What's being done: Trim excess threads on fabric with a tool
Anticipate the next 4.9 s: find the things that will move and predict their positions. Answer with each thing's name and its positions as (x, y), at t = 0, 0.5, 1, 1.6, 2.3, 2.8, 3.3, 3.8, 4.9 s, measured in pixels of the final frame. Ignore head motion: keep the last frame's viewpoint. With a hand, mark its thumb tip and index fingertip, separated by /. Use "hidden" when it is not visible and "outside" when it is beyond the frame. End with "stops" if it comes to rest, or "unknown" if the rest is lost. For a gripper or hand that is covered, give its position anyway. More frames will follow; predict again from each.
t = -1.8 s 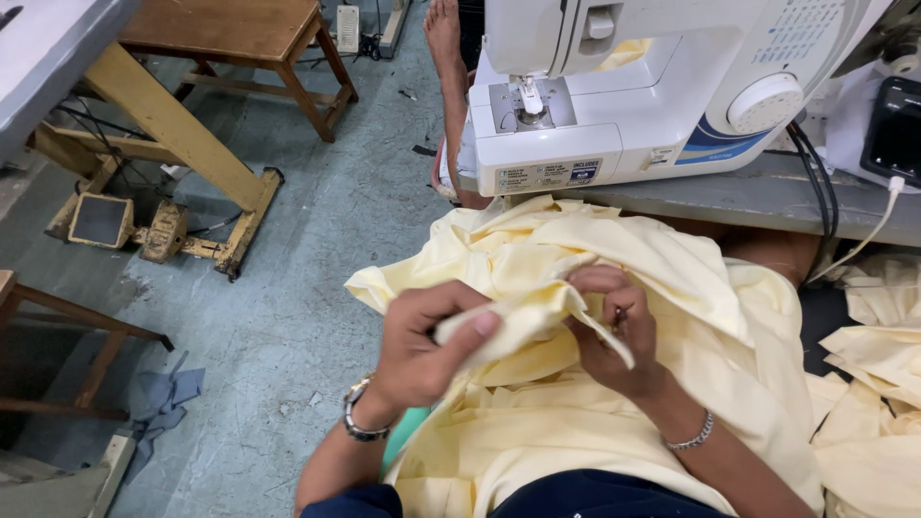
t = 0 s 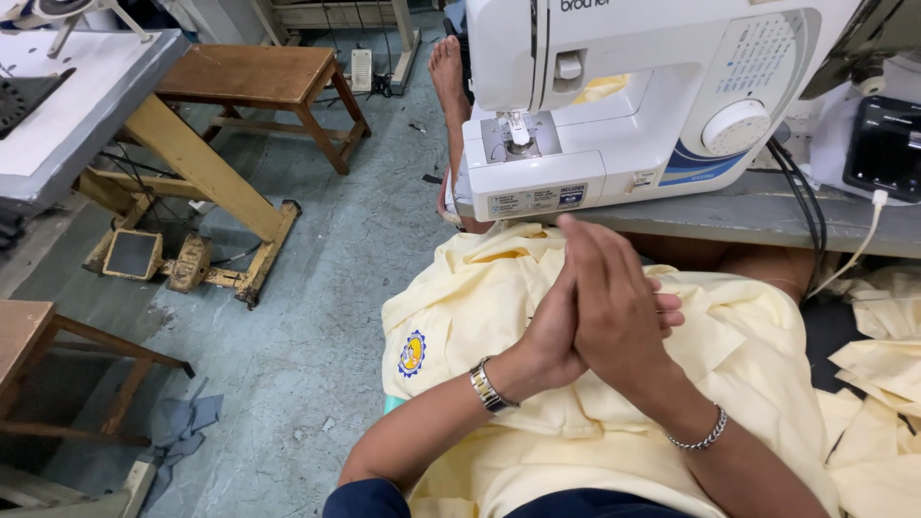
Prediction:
pale yellow shirt with logo: (554, 403) (554, 403) (554, 403) (554, 403) (508, 348) (507, 350) (510, 352) (515, 352) (518, 354)
red and black thread snips: hidden hidden (564, 332) (549, 339) (546, 310) (550, 316) (549, 315) (555, 316) (557, 319)
left hand: (593, 245)/(633, 253) (548, 263)/(512, 262) (573, 266)/(597, 262) (476, 259)/(486, 250) (532, 280)/(532, 267) (533, 296)/(537, 286) (535, 299)/(543, 287) (536, 298)/(544, 288) (539, 303)/(549, 295)
right hand: (604, 286)/(606, 253) (612, 308)/(623, 315) (580, 287)/(581, 263) (561, 349)/(559, 340) (558, 306)/(532, 318) (561, 306)/(541, 332) (560, 301)/(556, 342) (564, 302)/(551, 335) (565, 303)/(548, 333)

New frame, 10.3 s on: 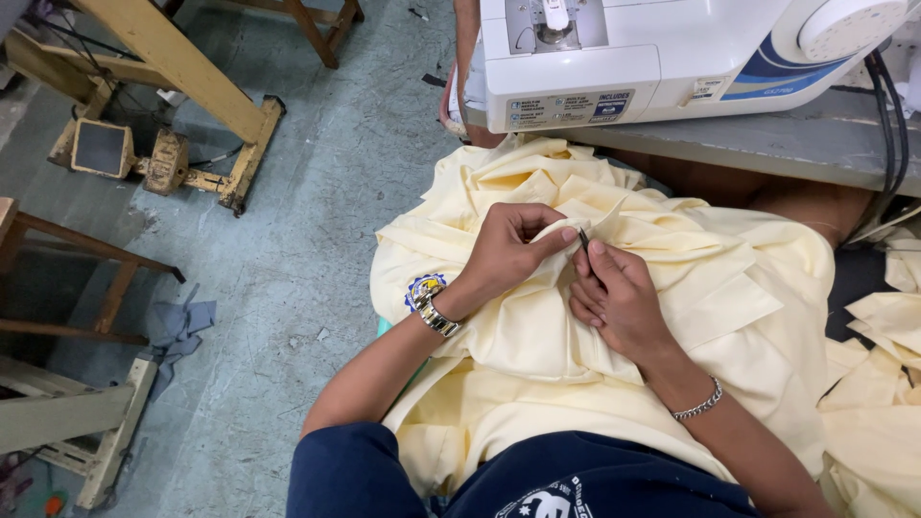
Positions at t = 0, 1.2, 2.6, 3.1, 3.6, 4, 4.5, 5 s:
pale yellow shirt with logo: (547, 302) (546, 300) (546, 299) (574, 295) (641, 294) (579, 273) (567, 266) (583, 248)
red and black thread snips: (586, 246) (586, 242) (583, 243) (700, 250) (645, 331) (597, 402) (562, 393) (568, 341)
left hand: (577, 231)/(577, 227) (578, 232)/(581, 222) (568, 224)/(578, 219) (545, 242)/(531, 241) (536, 83)/(535, 60) (474, 231)/(485, 213) (509, 309)/(494, 331) (526, 276)/(516, 274)
right hand: (595, 238)/(579, 273) (596, 237)/(582, 273) (594, 240)/(577, 274) (666, 233)/(679, 241) (844, 470)/(872, 469) (607, 418)/(626, 404) (573, 411)/(589, 400) (572, 357)/(578, 345)

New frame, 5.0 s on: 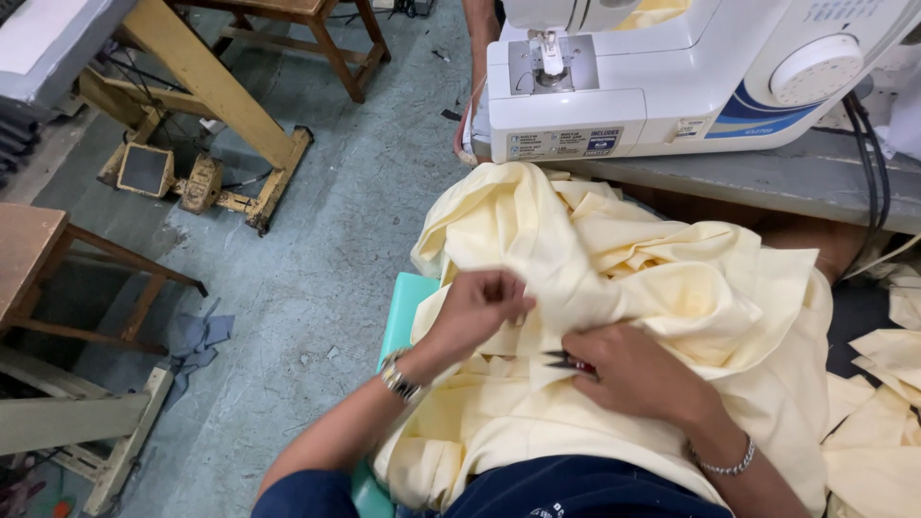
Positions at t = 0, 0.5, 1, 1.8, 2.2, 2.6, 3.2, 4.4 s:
pale yellow shirt with logo: (590, 273) (610, 262) (624, 249) stops
red and black thread snips: (574, 363) (564, 318) (606, 285) (610, 282) (611, 280) (612, 281) (614, 286) (611, 270)
left hand: (535, 298)/(526, 295) (554, 228)/(553, 229) (586, 257)/(583, 249) (596, 265)/(598, 258) (597, 264)/(597, 259) (598, 261)/(598, 256) (594, 269)/(604, 251) (601, 263)/(605, 250)
right hand: (578, 378)/(584, 367) (578, 332)/(581, 319) (620, 266)/(587, 304) (625, 250)/(613, 320) (626, 250)/(618, 316) (624, 255)/(605, 308) (625, 265)/(585, 290) (625, 265)/(606, 301)

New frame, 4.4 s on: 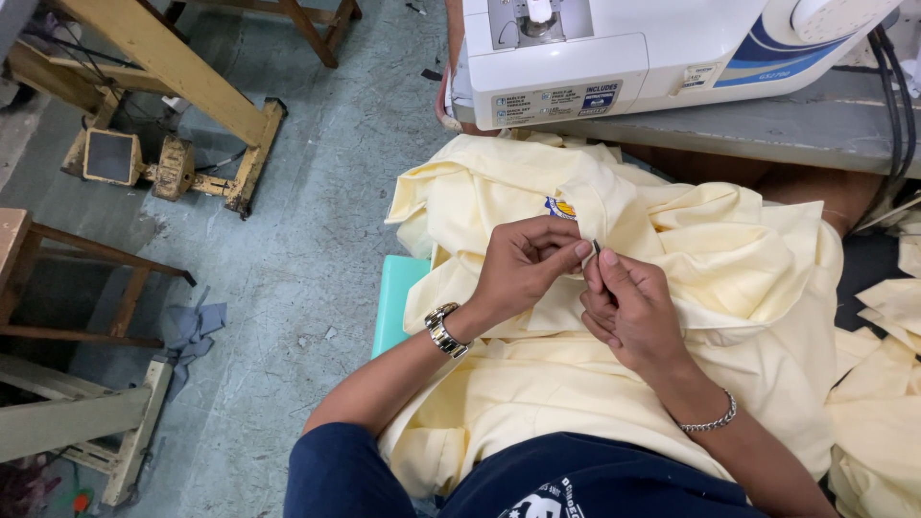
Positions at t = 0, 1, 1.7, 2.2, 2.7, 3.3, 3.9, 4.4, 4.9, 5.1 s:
pale yellow shirt with logo: (612, 230) (612, 231) (607, 231) (606, 231) (603, 231) (599, 237) stops
red and black thread snips: (597, 255) (602, 268) (598, 264) (598, 264) (594, 258) (629, 259) (632, 256) (624, 259) (619, 255) (616, 257)
left hand: (586, 248)/(590, 232) (587, 251)/(589, 235) (584, 250)/(584, 244) (582, 250)/(587, 248) (580, 248)/(583, 246) (577, 255)/(580, 257) (575, 250)/(578, 247) (575, 255)/(574, 258) (575, 253)/(574, 261) (575, 257)/(576, 266)
right hand: (611, 249)/(593, 289) (613, 247)/(588, 286) (607, 245)/(588, 287) (609, 246)/(587, 288) (606, 248)/(588, 291) (603, 258)/(598, 262) (607, 255)/(603, 263) (598, 258)/(596, 265) stops

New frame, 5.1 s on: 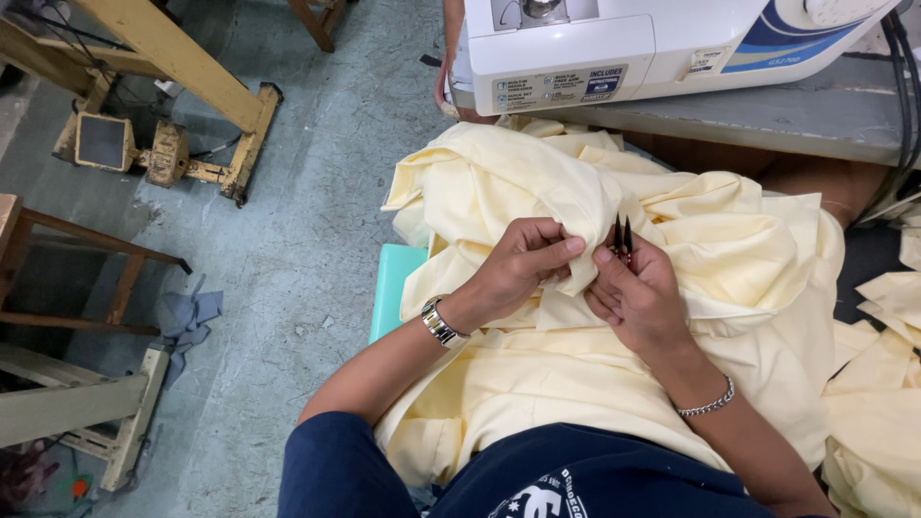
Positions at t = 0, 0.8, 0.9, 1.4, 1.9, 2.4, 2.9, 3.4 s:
red and black thread snips: (623, 245) (584, 295) (600, 299) (655, 330) (586, 326) (586, 316) (559, 276) (592, 265)
left hand: (581, 245)/(582, 253) (535, 201)/(537, 222) (533, 181)/(535, 195) (652, 73)/(617, 77) (562, 229)/(564, 224) (577, 236)/(574, 241) (519, 199)/(520, 209) (535, 206)/(533, 204)
right hand: (601, 250)/(598, 256) (557, 302)/(567, 309) (576, 298)/(582, 305) (619, 324)/(628, 334) (557, 329)/(580, 339) (557, 320)/(579, 330) (542, 282)/(574, 290) (560, 268)/(583, 285)

